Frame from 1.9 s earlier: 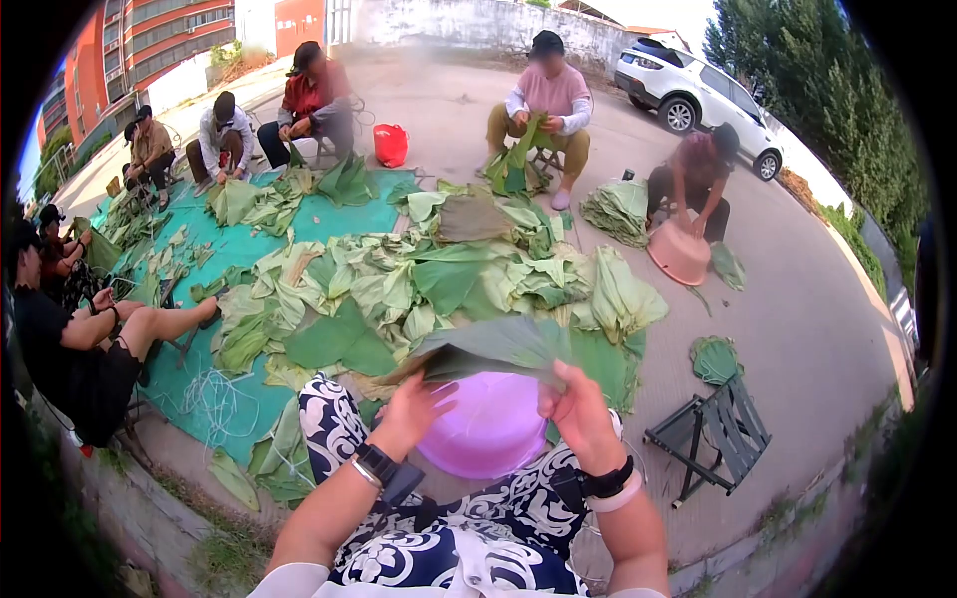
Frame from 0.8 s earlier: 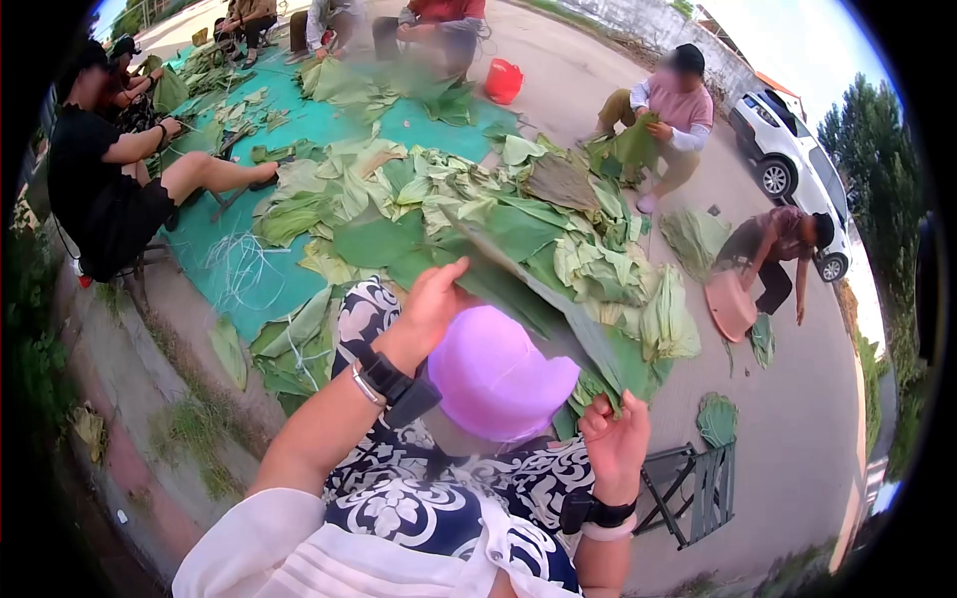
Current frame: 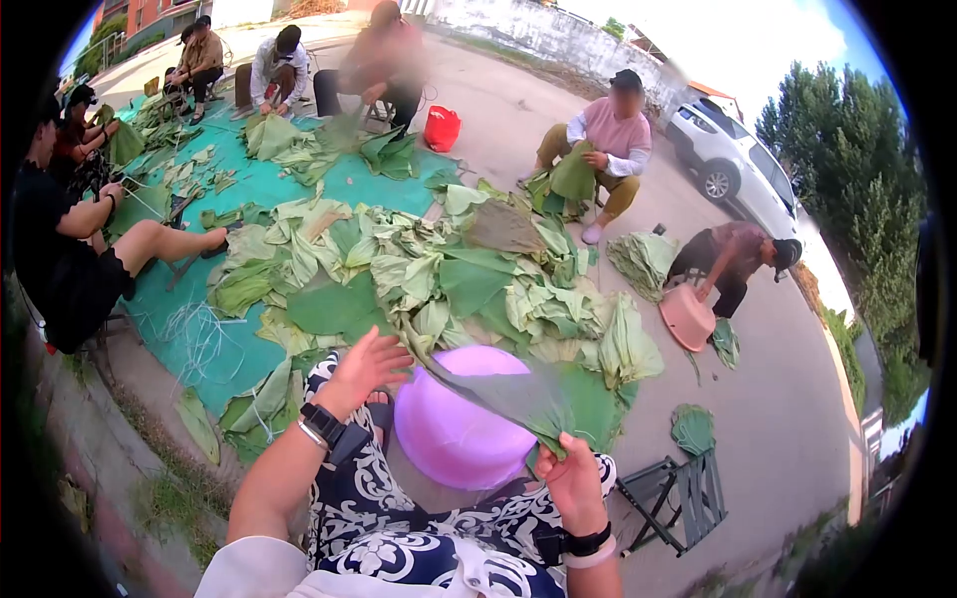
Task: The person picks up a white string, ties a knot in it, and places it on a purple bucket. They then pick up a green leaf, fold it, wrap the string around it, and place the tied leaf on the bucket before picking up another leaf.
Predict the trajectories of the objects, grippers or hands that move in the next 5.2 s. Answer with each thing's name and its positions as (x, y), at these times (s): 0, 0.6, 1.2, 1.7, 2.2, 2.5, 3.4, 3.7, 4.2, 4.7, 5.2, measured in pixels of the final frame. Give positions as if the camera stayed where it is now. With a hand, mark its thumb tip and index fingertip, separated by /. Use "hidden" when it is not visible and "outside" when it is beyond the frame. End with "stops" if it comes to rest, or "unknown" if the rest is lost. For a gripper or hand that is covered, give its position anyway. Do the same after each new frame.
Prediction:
large gray-green folded lotus leaf: (505, 396) (497, 385) (506, 393) (508, 390) (511, 391) (516, 391) (529, 401) (531, 400) (527, 400) (521, 399) (519, 396)
left hand: (376, 328)/(401, 342) (389, 343)/(401, 338) (396, 346)/(406, 341) (396, 345)/(406, 342) (397, 346)/(408, 343) (398, 345)/(412, 346) (403, 350)/(414, 363) stops
right hand: (568, 437)/(555, 442) (550, 420)/(537, 428) (559, 424)/(542, 435) stops

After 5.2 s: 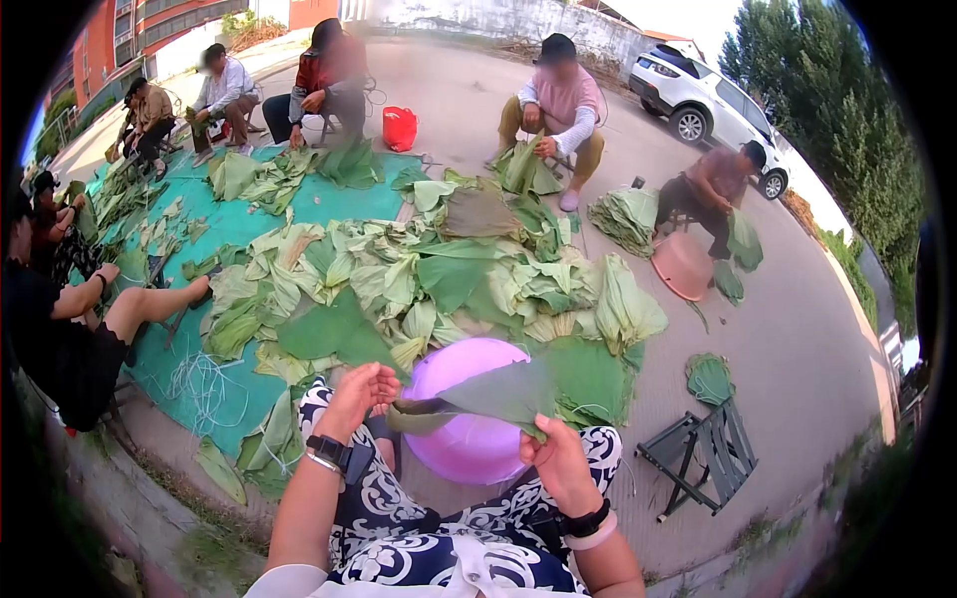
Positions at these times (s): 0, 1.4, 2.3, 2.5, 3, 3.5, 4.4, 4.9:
large gray-green folded lotus leaf: (493, 393) (486, 394) (486, 374) (479, 377) (503, 338) (480, 387) (492, 393) (494, 393)
right hand: (545, 418)/(531, 426) (542, 416)/(527, 424) (568, 383)/(552, 389) (561, 370)/(549, 374) (523, 381)/(519, 383) (479, 441)/(477, 444) (480, 446)/(474, 448) (475, 446)/(469, 450)

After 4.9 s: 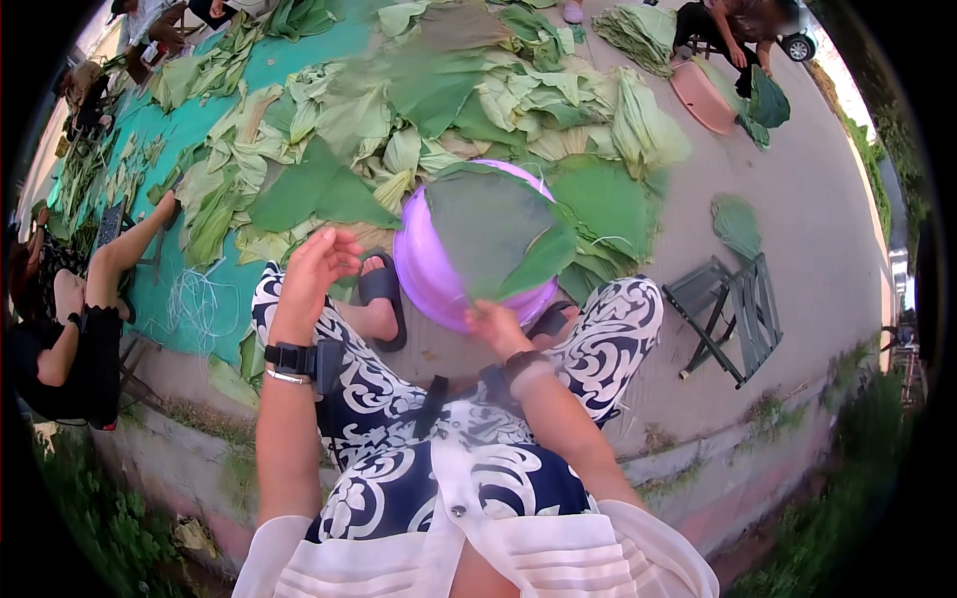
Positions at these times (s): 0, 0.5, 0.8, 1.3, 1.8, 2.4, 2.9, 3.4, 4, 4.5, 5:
right hand: (479, 298)/(472, 303) (476, 300)/(470, 306) (474, 303)/(468, 312) (462, 325)/(466, 337) (461, 323)/(463, 338) (460, 323)/(460, 334) (461, 323)/(462, 337) (461, 324)/(462, 340) (463, 310)/(460, 322) (699, 267)/(685, 259) (682, 297)/(674, 296)

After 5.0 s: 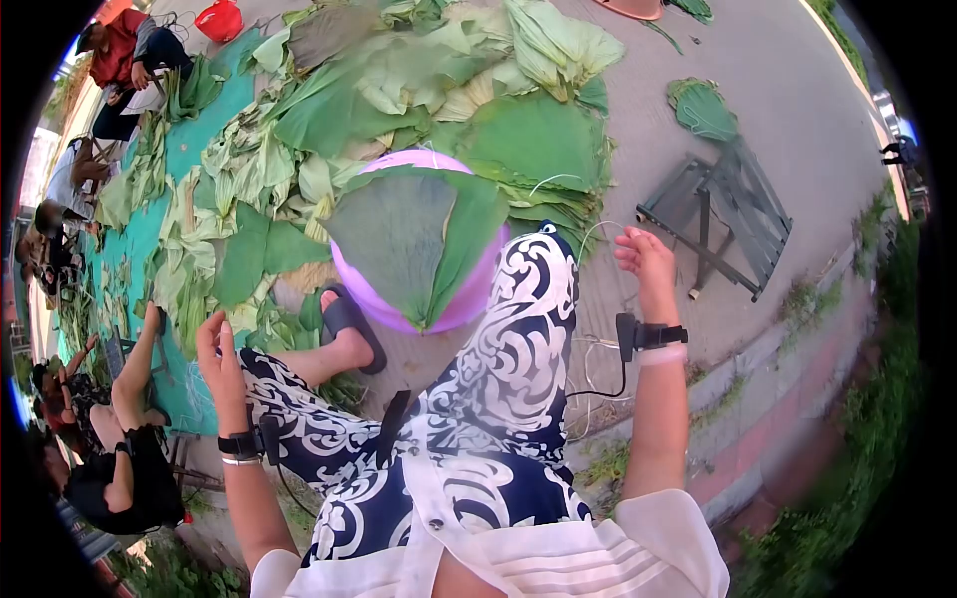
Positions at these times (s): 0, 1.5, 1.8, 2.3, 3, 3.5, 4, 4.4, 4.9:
bright green folded lotus leaf: (534, 142) (534, 142) (534, 142) (534, 142) (534, 142) (529, 138) (504, 125) (456, 83) (393, 224)
left hand: (225, 326)/(223, 315) (218, 312)/(211, 304) (220, 309)/(214, 304) (220, 311)/(215, 306) (220, 310)/(216, 304) (219, 313)/(215, 308) (215, 317)/(213, 317) (209, 335)/(206, 332) (205, 347)/(202, 343)
right hand: (636, 231)/(627, 231) (569, 182)/(568, 185) (500, 191)/(502, 197) (494, 183)/(493, 192) (589, 191)/(589, 191) (574, 178)/(574, 182) (553, 124)/(552, 128) (496, 72)/(494, 78) (412, 303)/(413, 302)

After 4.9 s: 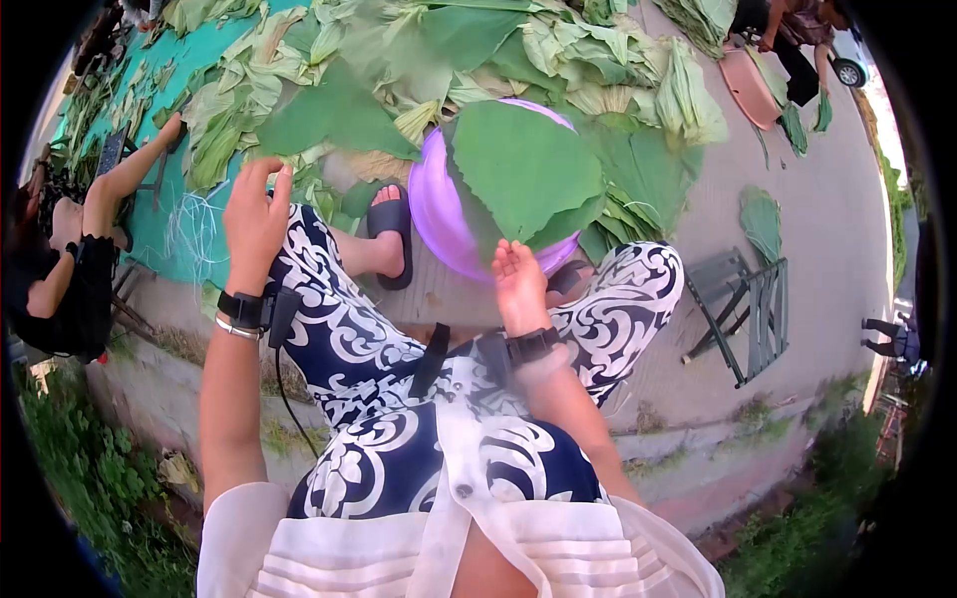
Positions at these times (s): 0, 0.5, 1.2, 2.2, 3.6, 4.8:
left hand: (284, 170)/(277, 165) (286, 170)/(278, 170) (284, 169)/(276, 166) (349, 188)/(338, 177) (471, 250)/(466, 250) (478, 273)/(475, 278)
right hand: (518, 245)/(515, 244) (503, 270)/(497, 266) (494, 265)/(489, 263) (526, 259)/(533, 253) (518, 246)/(515, 252) (503, 248)/(501, 251)

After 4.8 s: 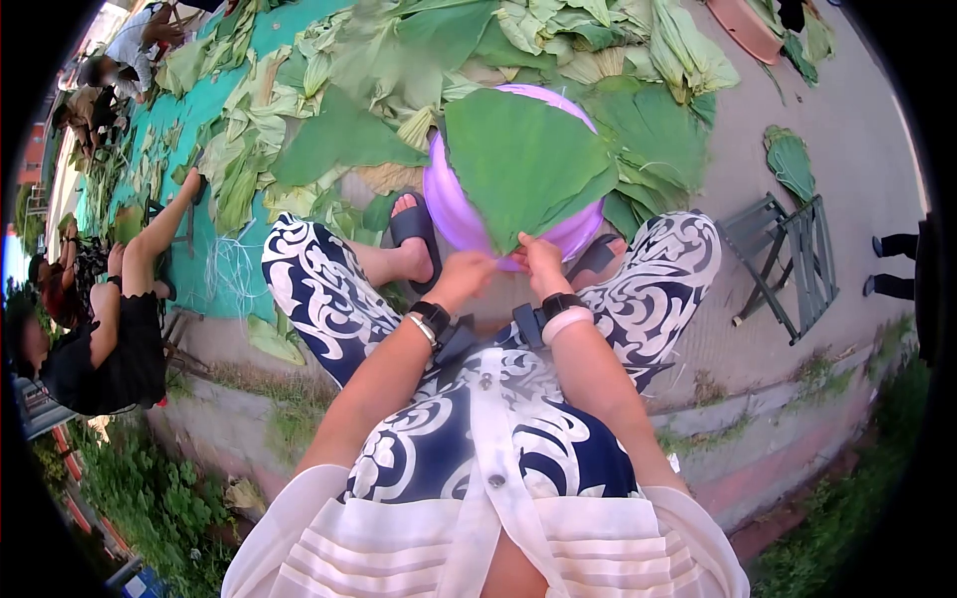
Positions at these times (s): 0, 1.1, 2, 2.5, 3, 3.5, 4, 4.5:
white string: (501, 259) (484, 213) (483, 202) (484, 198) (490, 182) (501, 172) (496, 161) (501, 163)
left hand: (494, 263)/(493, 269) (490, 219)/(497, 219) (489, 220)/(497, 225) (488, 215)/(495, 222) (493, 201)/(499, 206) (502, 183)/(507, 194) (497, 171)/(501, 180) (505, 176)/(508, 180)
right hand: (520, 235)/(520, 238) (577, 84)/(584, 94) (515, 75)/(517, 77) (512, 145)/(515, 141) (512, 154)/(514, 151) (511, 173)/(509, 172) (505, 167)/(503, 169) (499, 154)/(505, 166)

